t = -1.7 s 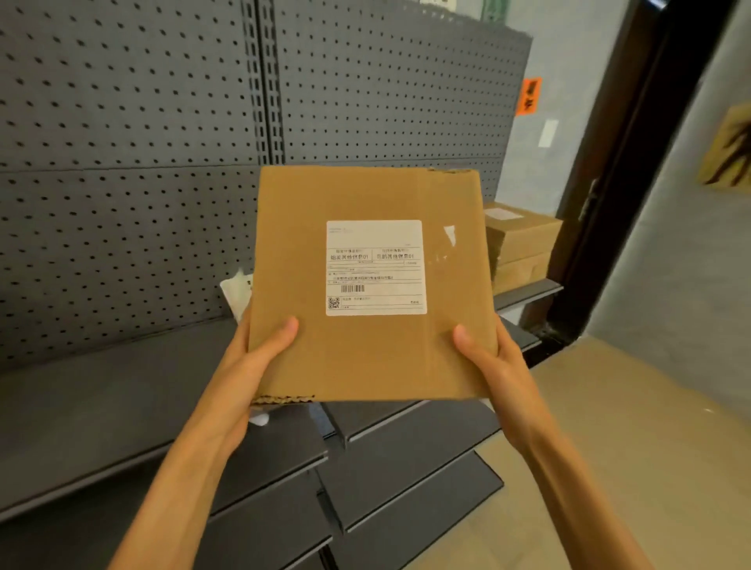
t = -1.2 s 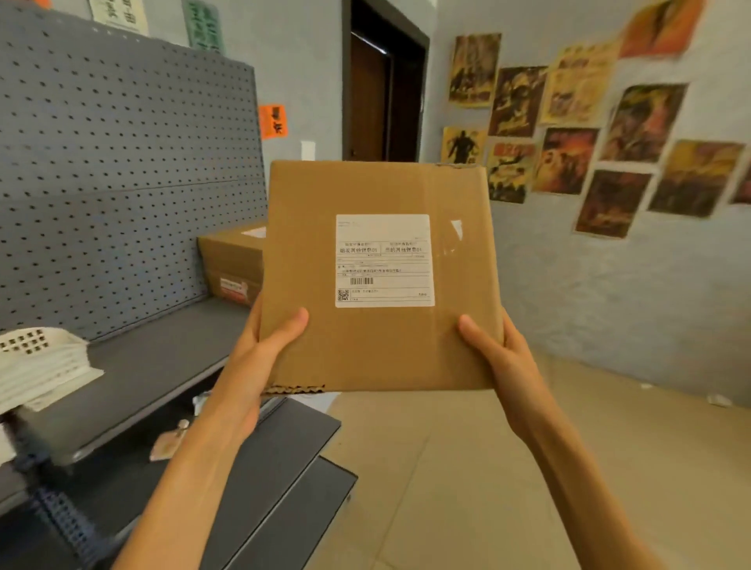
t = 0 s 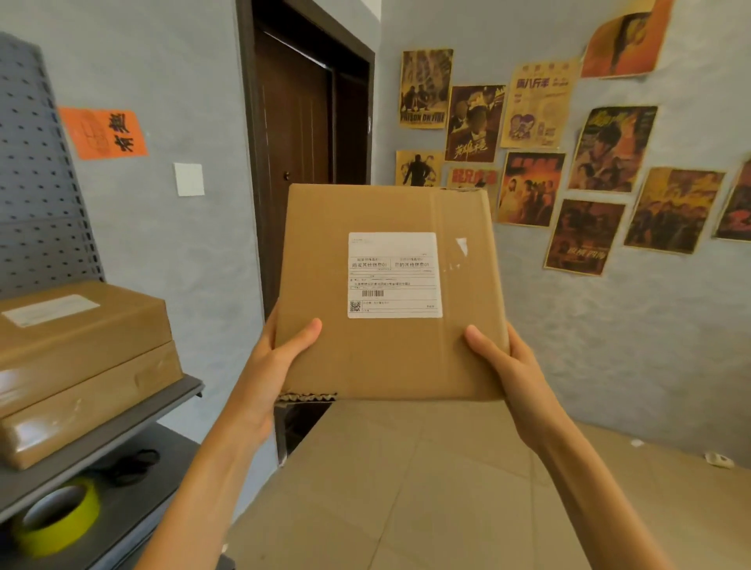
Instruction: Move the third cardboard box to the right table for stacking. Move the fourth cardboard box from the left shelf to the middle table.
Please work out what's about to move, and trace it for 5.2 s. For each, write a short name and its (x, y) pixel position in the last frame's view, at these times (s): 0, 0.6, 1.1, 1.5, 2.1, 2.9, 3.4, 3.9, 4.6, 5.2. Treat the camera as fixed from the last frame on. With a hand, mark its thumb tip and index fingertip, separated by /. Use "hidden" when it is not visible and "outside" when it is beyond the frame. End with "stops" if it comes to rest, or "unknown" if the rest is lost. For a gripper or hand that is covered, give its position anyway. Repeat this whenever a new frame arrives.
cardboard box with torn corner and label: (391, 294) (287, 271) (132, 254) (77, 241) (47, 291) (36, 302) (31, 292) stops
left hand: (321, 318)/(306, 294) (260, 293)/(233, 283) (85, 271)/(46, 275) (44, 236)/(7, 245) outside outside outside unknown
right hand: (469, 330)/(465, 307) (379, 272)/(371, 251) (236, 253)/(237, 237) (179, 253)/(175, 222) (129, 249)/(130, 249) (121, 247)/(125, 258) (47, 238)/(29, 217) outside unknown

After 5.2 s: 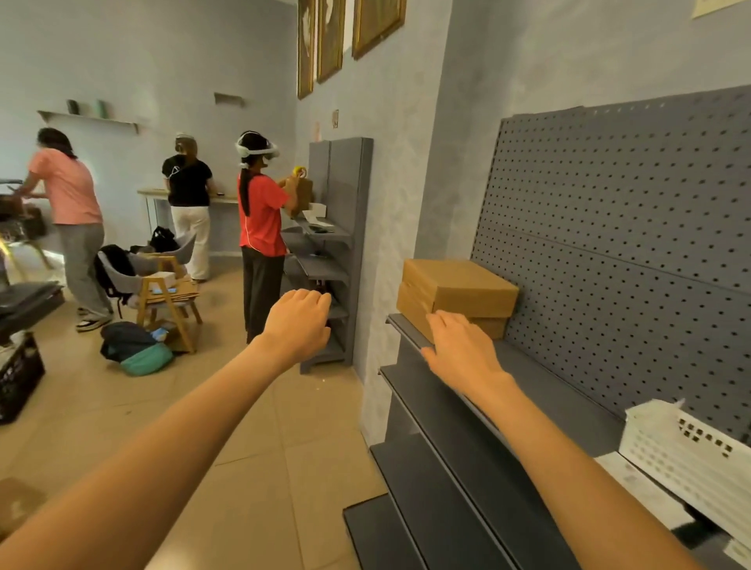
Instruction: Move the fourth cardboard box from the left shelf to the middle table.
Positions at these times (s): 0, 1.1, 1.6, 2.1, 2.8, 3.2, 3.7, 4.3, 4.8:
plain brown cardboard box: (459, 288) (459, 288) (459, 288) (457, 292) (450, 279) (456, 255) (479, 273) (511, 344) (513, 356)
left hand: (330, 321)/(327, 297) (371, 256)/(374, 248) (408, 245)/(410, 240) (432, 257)/(434, 265) (425, 258)/(429, 266) (431, 245)/(436, 250) (457, 261)/(473, 265) (497, 320)/(499, 333) (500, 331)/(497, 345)
right hand: (424, 341)/(429, 317) (431, 269)/(442, 262) (462, 262)/(476, 254) (463, 270)/(494, 286) (448, 273)/(465, 287) (449, 264)/(472, 264) (478, 287)/(502, 289) (535, 349)/(552, 368) (545, 368)/(557, 389)

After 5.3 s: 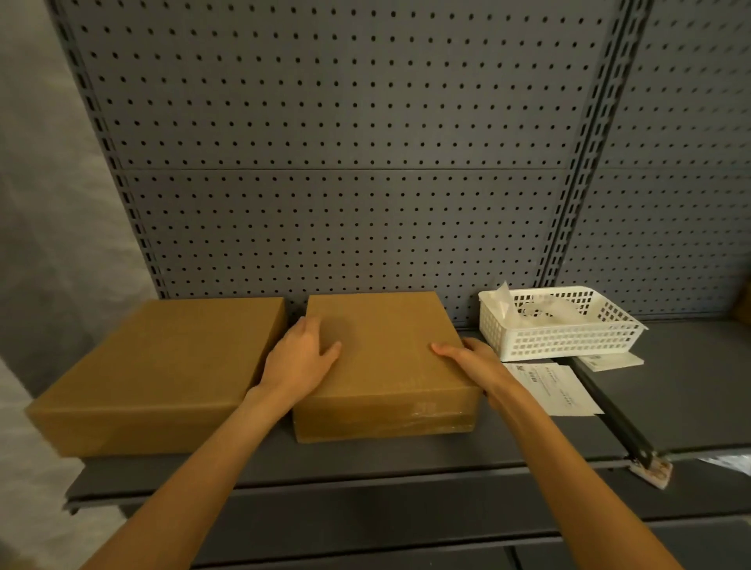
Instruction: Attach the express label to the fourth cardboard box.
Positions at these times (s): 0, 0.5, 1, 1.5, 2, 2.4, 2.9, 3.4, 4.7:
white express label: (554, 389) (554, 389) (545, 388) (553, 388) (492, 320) (458, 311) (460, 311) (460, 311) (425, 301)
left hand: (339, 339)/(317, 308) (443, 336)/(440, 321) (444, 334)/(441, 320) (442, 334)/(440, 320) (429, 315)/(439, 315) (413, 317)/(422, 317) (409, 309)/(419, 312) (413, 314)/(420, 316) (411, 311)/(417, 308)
right hand: (433, 339)/(450, 341) (553, 365)/(573, 383) (554, 391)/(580, 401) (578, 371)/(579, 378) (523, 297)/(514, 310) (478, 284)/(471, 292) (478, 284)/(472, 292) (478, 284)/(473, 292) (417, 309)/(417, 304)

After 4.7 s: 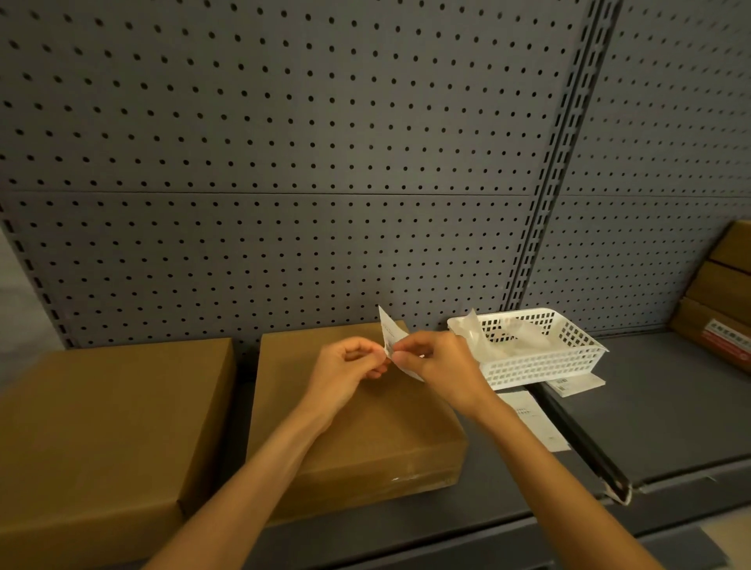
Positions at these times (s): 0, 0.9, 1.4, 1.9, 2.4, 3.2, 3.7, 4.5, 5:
white express label: (398, 342) (401, 359) (425, 340) (457, 319) (504, 316) (634, 340) (624, 339) (524, 289) (428, 288)
translucent label backing paper: hidden hidden (389, 341) (393, 322) (421, 311) (501, 317) (549, 331) (539, 335) (539, 335)
left hand: (383, 355)/(390, 353) (386, 357)/(393, 359) (360, 342)/(366, 344) (346, 326)/(355, 329) (370, 315)/(380, 317) (499, 291)/(501, 299) (527, 319)/(517, 327) (515, 280)/(515, 297) (402, 297)/(407, 299)
right hand: (390, 352)/(390, 345) (402, 351)/(399, 357) (453, 335)/(445, 337) (494, 320)/(487, 325) (555, 322)/(548, 328) (662, 344)/(648, 347) (657, 346)/(646, 349) (528, 305)/(518, 311) (446, 308)/(437, 300)

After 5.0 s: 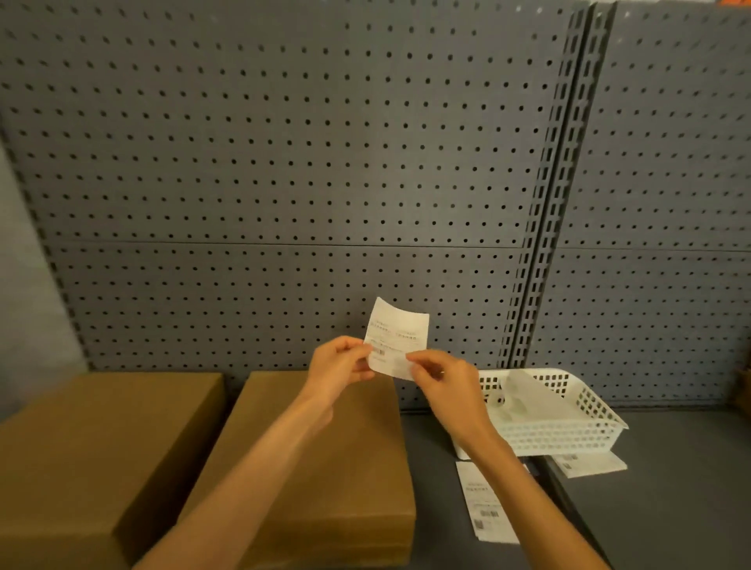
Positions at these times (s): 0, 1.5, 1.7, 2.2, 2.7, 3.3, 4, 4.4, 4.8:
white express label: (397, 340) (303, 400) (306, 406) (306, 407) (303, 405) (303, 406) (304, 405) (306, 406) (311, 408)
left hand: (369, 347)/(375, 349) (280, 415)/(277, 416) (283, 420)/(279, 418) (282, 422)/(278, 418) (280, 420)/(265, 411) (280, 428)/(271, 420) (283, 435)/(288, 401) (284, 431)/(289, 396) (293, 407)/(296, 380)
right hand: (413, 362)/(406, 352) (329, 405)/(330, 424) (331, 409)/(334, 427) (329, 411)/(334, 428) (328, 408)/(332, 424) stops

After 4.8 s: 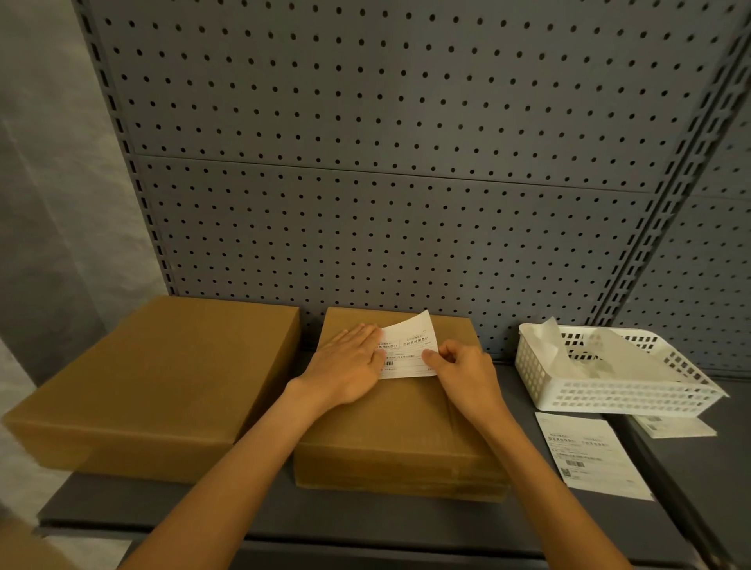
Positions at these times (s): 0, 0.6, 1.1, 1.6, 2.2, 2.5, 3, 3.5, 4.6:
left hand: (385, 346)/(382, 320) (371, 345)/(372, 315) (371, 345)/(372, 316) (357, 339)/(353, 314) (357, 341)/(352, 315) (360, 340)/(356, 316) (410, 351)/(410, 321) (387, 350)/(390, 321) (383, 348)/(389, 321)
right hand: (423, 347)/(427, 365) (426, 345)/(437, 375) (429, 340)/(443, 357) (363, 342)/(363, 321) (392, 352)/(394, 326) (429, 354)/(428, 328) (429, 356)/(429, 328) (428, 356)/(429, 328) (395, 404)/(388, 368)

